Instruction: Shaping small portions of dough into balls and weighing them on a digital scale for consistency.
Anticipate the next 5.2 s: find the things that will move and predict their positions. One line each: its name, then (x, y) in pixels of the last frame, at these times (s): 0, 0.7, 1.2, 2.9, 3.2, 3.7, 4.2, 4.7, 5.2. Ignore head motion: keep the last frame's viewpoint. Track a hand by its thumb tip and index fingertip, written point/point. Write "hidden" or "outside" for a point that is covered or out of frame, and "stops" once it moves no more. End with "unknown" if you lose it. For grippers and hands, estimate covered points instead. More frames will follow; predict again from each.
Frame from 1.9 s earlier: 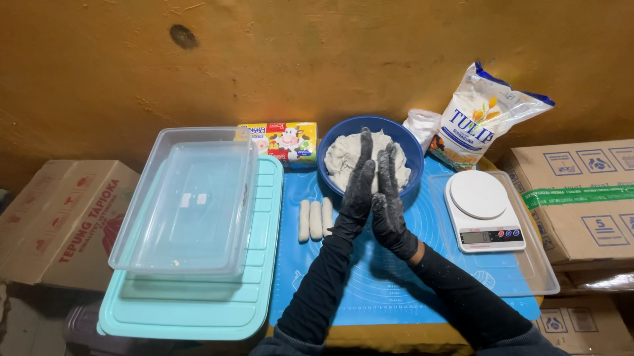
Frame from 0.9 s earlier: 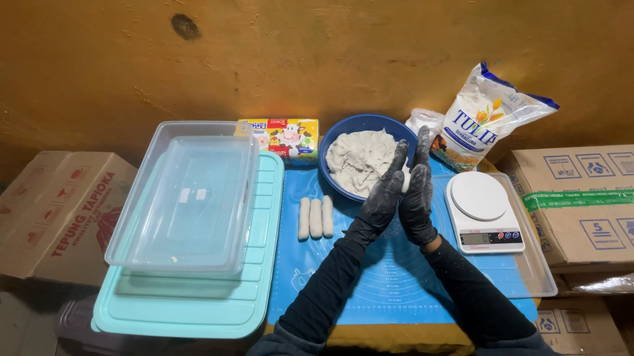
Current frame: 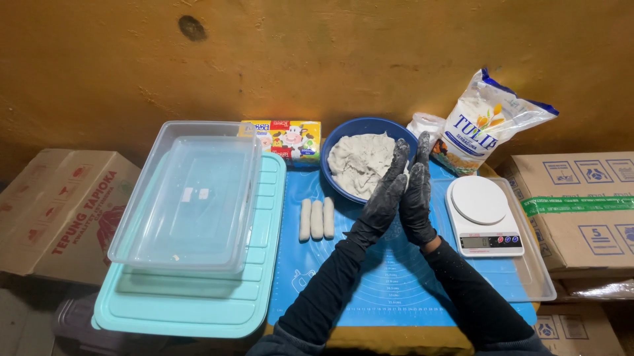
small portion of white dough: (406, 176) (399, 173) (373, 184) (419, 187) (378, 189) (368, 194) (475, 175) (476, 188) (483, 193)
left hand: (403, 166)/(402, 140) (389, 169)/(391, 141) (384, 161)/(373, 134) (426, 195)/(410, 157) (379, 164)/(381, 142) (353, 152)/(342, 132) (386, 178)/(375, 157) stops
right hand: (397, 161)/(423, 142) (406, 173)/(412, 146) (397, 185)/(385, 165) (420, 164)/(434, 144) (375, 190)/(390, 176) (363, 203)/(363, 176) (466, 180)/(475, 163) (473, 195)/(481, 178) (494, 173)/(503, 171)

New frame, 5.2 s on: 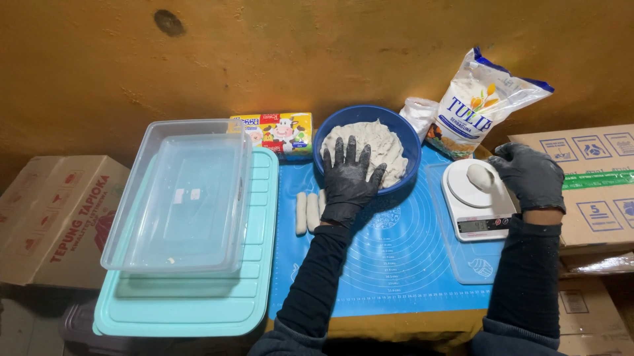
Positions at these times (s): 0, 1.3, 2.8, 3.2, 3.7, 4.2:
small portion of white dough: (480, 177) (475, 173) (385, 153) (387, 160) (386, 162) (382, 163)
left hand: (382, 167)/(369, 148) (382, 168)/(369, 147) (383, 156)/(376, 136) (389, 173)/(381, 140) (387, 167)/(379, 148) (381, 159)/(377, 141)
right hand: (491, 156)/(500, 154) (463, 187)/(482, 163) (382, 167)/(400, 132) (389, 167)/(398, 146) (387, 172)/(395, 146) (381, 174)/(390, 147)

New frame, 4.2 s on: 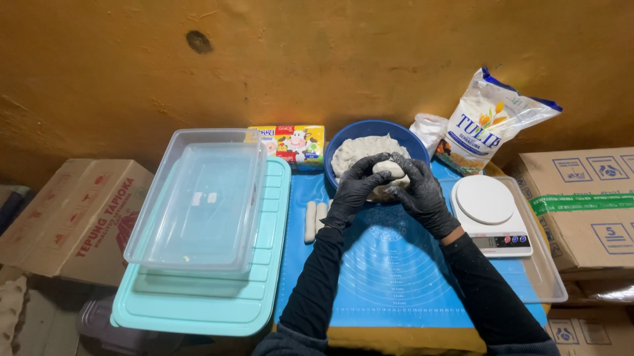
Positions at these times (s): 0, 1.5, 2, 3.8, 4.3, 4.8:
small portion of white dough: (388, 171) (393, 173) (404, 186) (365, 187) (447, 187) (357, 184)
left hand: (388, 168)/(385, 151) (389, 174)/(384, 154) (391, 168)/(380, 149) (366, 164)/(351, 146) (461, 221)/(440, 158) (358, 163)/(343, 148)
right hand: (388, 183)/(398, 157) (389, 178)/(400, 161) (405, 165)/(406, 151) (390, 196)/(374, 168) (447, 161)/(465, 133) (406, 188)/(371, 172)

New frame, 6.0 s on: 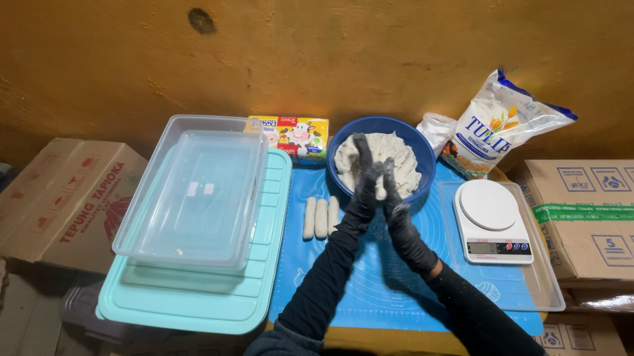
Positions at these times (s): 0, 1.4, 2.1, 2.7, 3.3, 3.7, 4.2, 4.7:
small portion of white dough: (380, 190) (442, 197) (382, 195) (422, 195) (415, 176) (424, 254) hidden hidden
left hand: (392, 169)/(373, 147) (455, 207)/(439, 167) (390, 177)/(383, 158) (419, 183)/(427, 178) (388, 154)/(387, 141) (376, 169)/(370, 147) (388, 177)/(381, 150) (387, 176)/(380, 150)
right hand: (418, 197)/(388, 169) (478, 171)/(468, 148) (392, 209)/(390, 179) (452, 158)/(466, 147) (410, 189)/(413, 164) (420, 263)/(426, 239) (364, 292)/(387, 249) (364, 289)/(390, 247)

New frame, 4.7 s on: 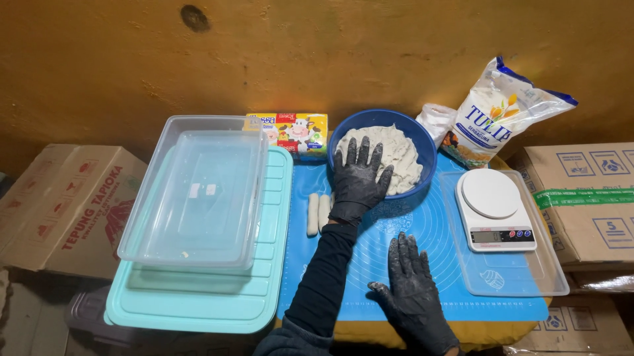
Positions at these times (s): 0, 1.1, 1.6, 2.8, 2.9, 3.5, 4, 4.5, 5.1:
small portion of white dough: hidden hidden (409, 241) (407, 228) (406, 228) (395, 229) (404, 227) (413, 225) hidden
right hand: (372, 283)/(396, 240) (366, 284)/(388, 240) (393, 263)/(404, 232) (384, 249)/(412, 215) (373, 257)/(395, 217) (360, 264)/(381, 219) (373, 253)/(404, 212) (380, 247)/(421, 211) (381, 243)/(412, 210)

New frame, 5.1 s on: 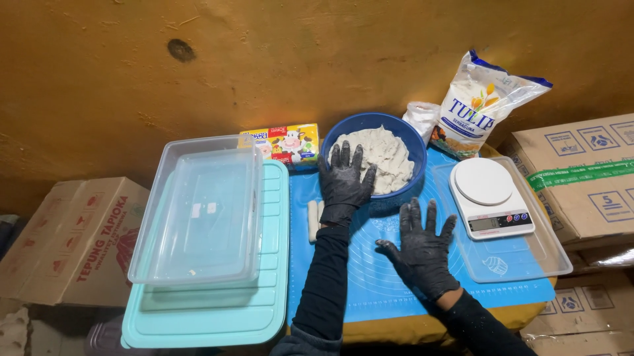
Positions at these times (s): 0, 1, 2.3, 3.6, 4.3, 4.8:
right hand: (378, 241)/(405, 206) (375, 244)/(398, 208) (393, 243)/(426, 208) (420, 253)/(421, 194) (415, 244)/(420, 188) (371, 252)/(398, 210)

